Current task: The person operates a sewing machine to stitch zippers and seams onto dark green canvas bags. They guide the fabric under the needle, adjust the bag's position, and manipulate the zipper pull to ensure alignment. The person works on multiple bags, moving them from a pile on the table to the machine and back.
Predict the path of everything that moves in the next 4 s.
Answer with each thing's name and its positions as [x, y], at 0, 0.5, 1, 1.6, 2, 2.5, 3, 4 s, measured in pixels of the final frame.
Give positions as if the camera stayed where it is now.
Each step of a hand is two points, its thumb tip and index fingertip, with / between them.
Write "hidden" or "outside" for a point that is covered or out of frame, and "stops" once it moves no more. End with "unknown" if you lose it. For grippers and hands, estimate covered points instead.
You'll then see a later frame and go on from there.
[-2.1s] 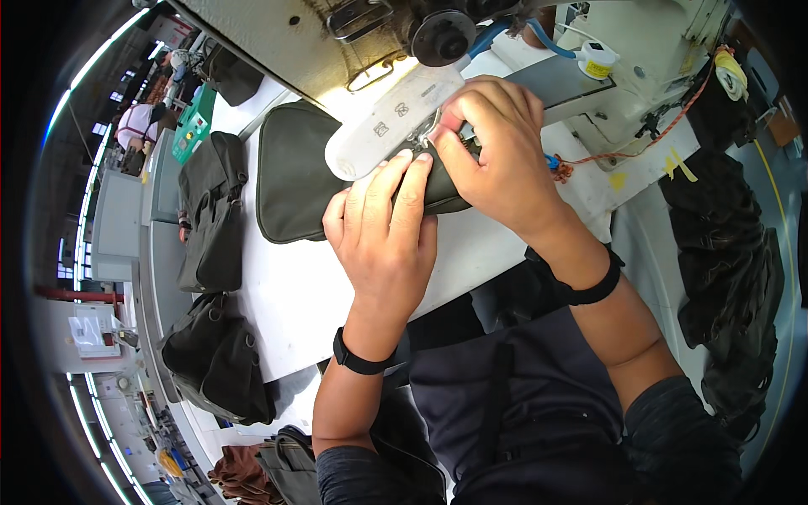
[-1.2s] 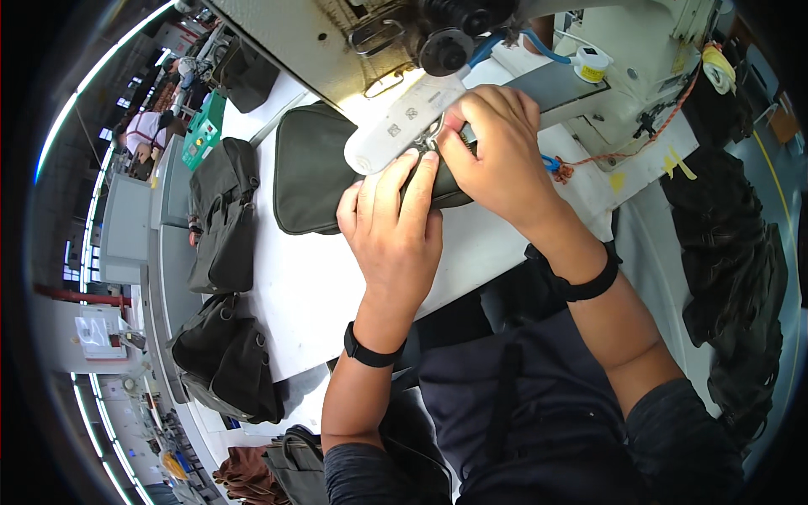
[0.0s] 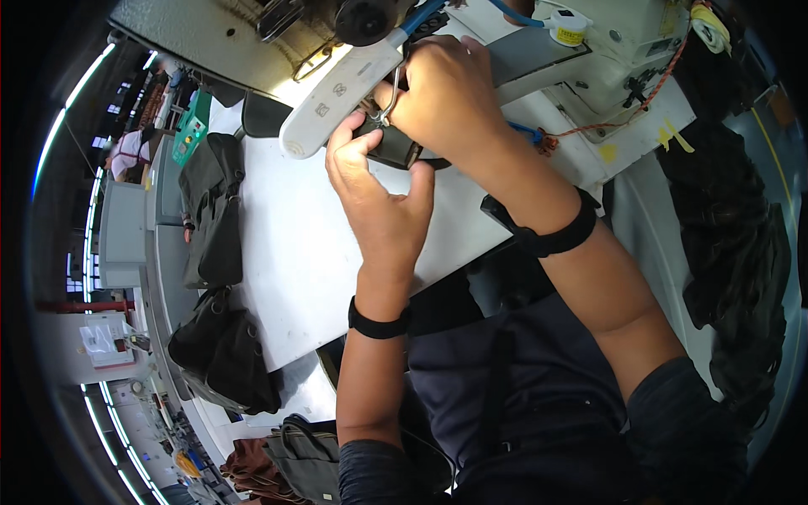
left hand: [417, 161]/[379, 130] [381, 164]/[386, 136] [388, 164]/[387, 134] [394, 177]/[397, 153] [396, 176]/[391, 151] [396, 170]/[384, 143] [392, 164]/[383, 142] [380, 154]/[380, 141]
right hand: [381, 83]/[408, 87] [404, 90]/[430, 85] [417, 97]/[437, 86] [423, 159]/[399, 156] [415, 156]/[400, 166] [405, 158]/[396, 174] [403, 149]/[393, 166] [417, 165]/[393, 173]

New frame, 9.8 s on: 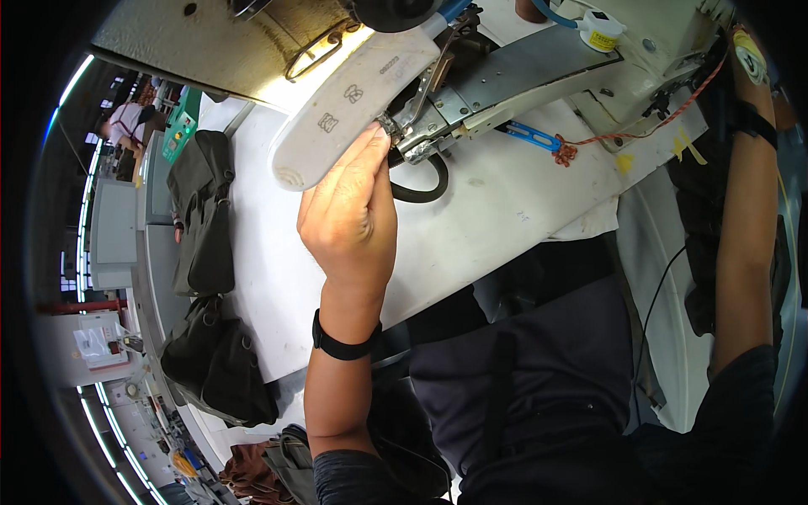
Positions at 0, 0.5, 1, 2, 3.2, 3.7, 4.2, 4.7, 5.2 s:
dark green canvas bag with handles and zipper: [391, 107] [400, 110] [300, 81] [368, 128] [307, 234] [409, 297] [403, 299] [397, 292] [391, 280]
left hand: [377, 150]/[385, 133] [387, 146]/[392, 131] [393, 155]/[392, 142] [343, 133]/[364, 91] [187, 199]/[173, 177] [363, 162]/[370, 153] [371, 143]/[378, 144] [375, 135]/[381, 138] [368, 121]/[373, 117]

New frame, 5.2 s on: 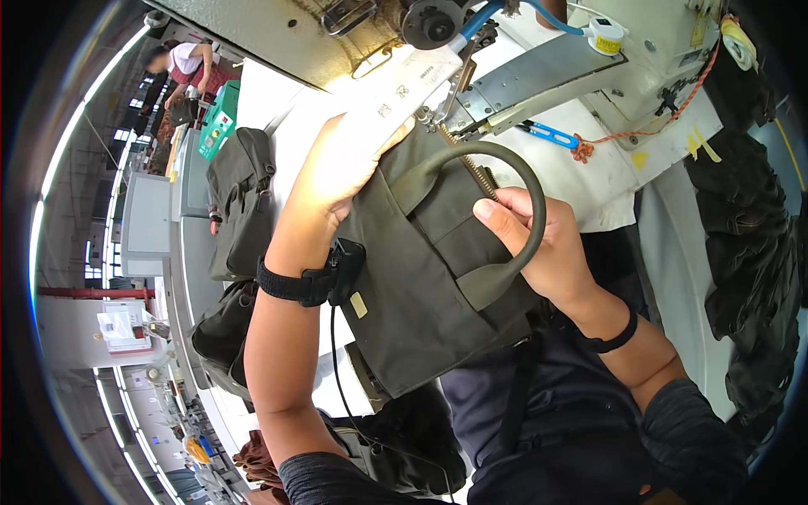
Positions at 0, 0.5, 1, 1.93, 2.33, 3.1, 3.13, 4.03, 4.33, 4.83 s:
dark green canvas bag with handles and zipper: [423, 259] [418, 247] [432, 252] [429, 267] [419, 262] [402, 264] [403, 260] [423, 235] [414, 216] [404, 201]
left hand: [405, 121]/[409, 117] [409, 113]/[414, 96] [396, 87]/[395, 79] [503, 301]/[504, 291] [486, 300]/[496, 295] [533, 229]/[541, 189] [528, 225]/[531, 186] [519, 322]/[465, 252] [515, 294]/[464, 230] [502, 255]/[455, 193]
right hand: [480, 207]/[487, 227] [473, 179]/[490, 206] [511, 205]/[507, 203] [523, 253]/[521, 280] [506, 271]/[510, 295] [507, 271]/[516, 298] [506, 273]/[516, 299] [516, 294]/[529, 330] [509, 272]/[519, 310] [496, 232]/[503, 270]

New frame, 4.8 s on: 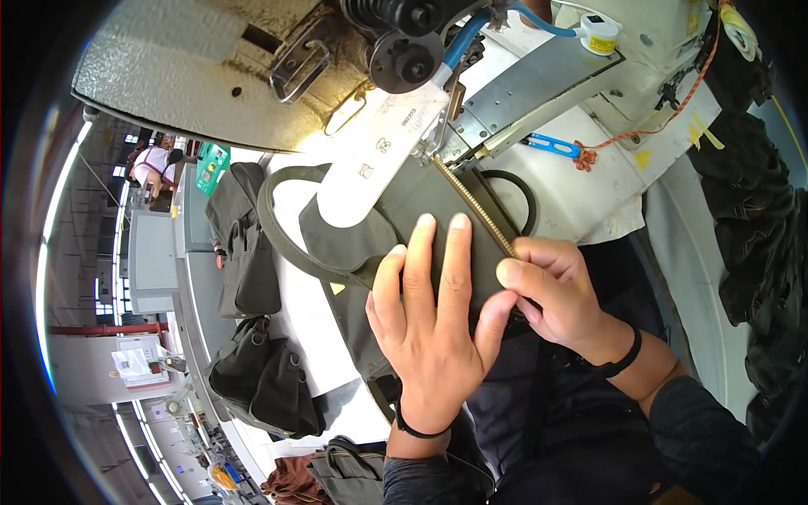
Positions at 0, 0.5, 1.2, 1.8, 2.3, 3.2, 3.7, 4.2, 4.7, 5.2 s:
dark green canvas bag with handles and zipper: [404, 240] [388, 230] [347, 225] [355, 211] [354, 223] [348, 216] [343, 210] [368, 209] [434, 293] [455, 291]
left hand: [511, 286]/[457, 226] [495, 260]/[446, 203] [449, 201]/[425, 178] [471, 218]/[425, 174] [417, 209]/[425, 181] [408, 180]/[412, 167] [412, 178]/[413, 163] [350, 266]/[341, 251] [397, 211]/[376, 191] [401, 168]/[409, 166]
right hand: [503, 264]/[513, 300] [488, 235]/[499, 273] [443, 179]/[446, 213] [457, 176]/[449, 187] [449, 175]/[439, 193] [454, 167]/[453, 201] [445, 180]/[456, 191] [463, 189]/[450, 174] [482, 150]/[465, 153] [481, 123]/[462, 136]

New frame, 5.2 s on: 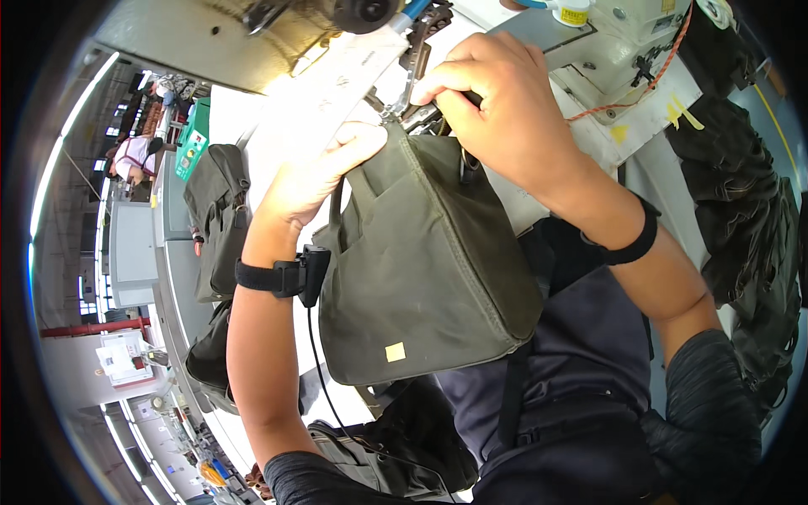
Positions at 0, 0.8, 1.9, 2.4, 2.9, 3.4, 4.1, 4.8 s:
dark green canvas bag with handles and zipper: [423, 259] [408, 276] [430, 263] [430, 254] [431, 251] [434, 242] [430, 241] [430, 234]
left hand: [370, 138]/[379, 137] [344, 164]/[348, 167] [398, 161]/[371, 172] [405, 153]/[406, 154] [379, 152]/[371, 154] [401, 141]/[390, 134] [402, 154]/[395, 91] [401, 147]/[390, 92]
right hand: [448, 89]/[429, 102] [424, 161]/[398, 165] [439, 169]/[422, 163] [446, 165]/[426, 160] [433, 138]/[444, 118] [445, 102]/[443, 60] [420, 113]/[427, 89] [414, 96]/[417, 85]

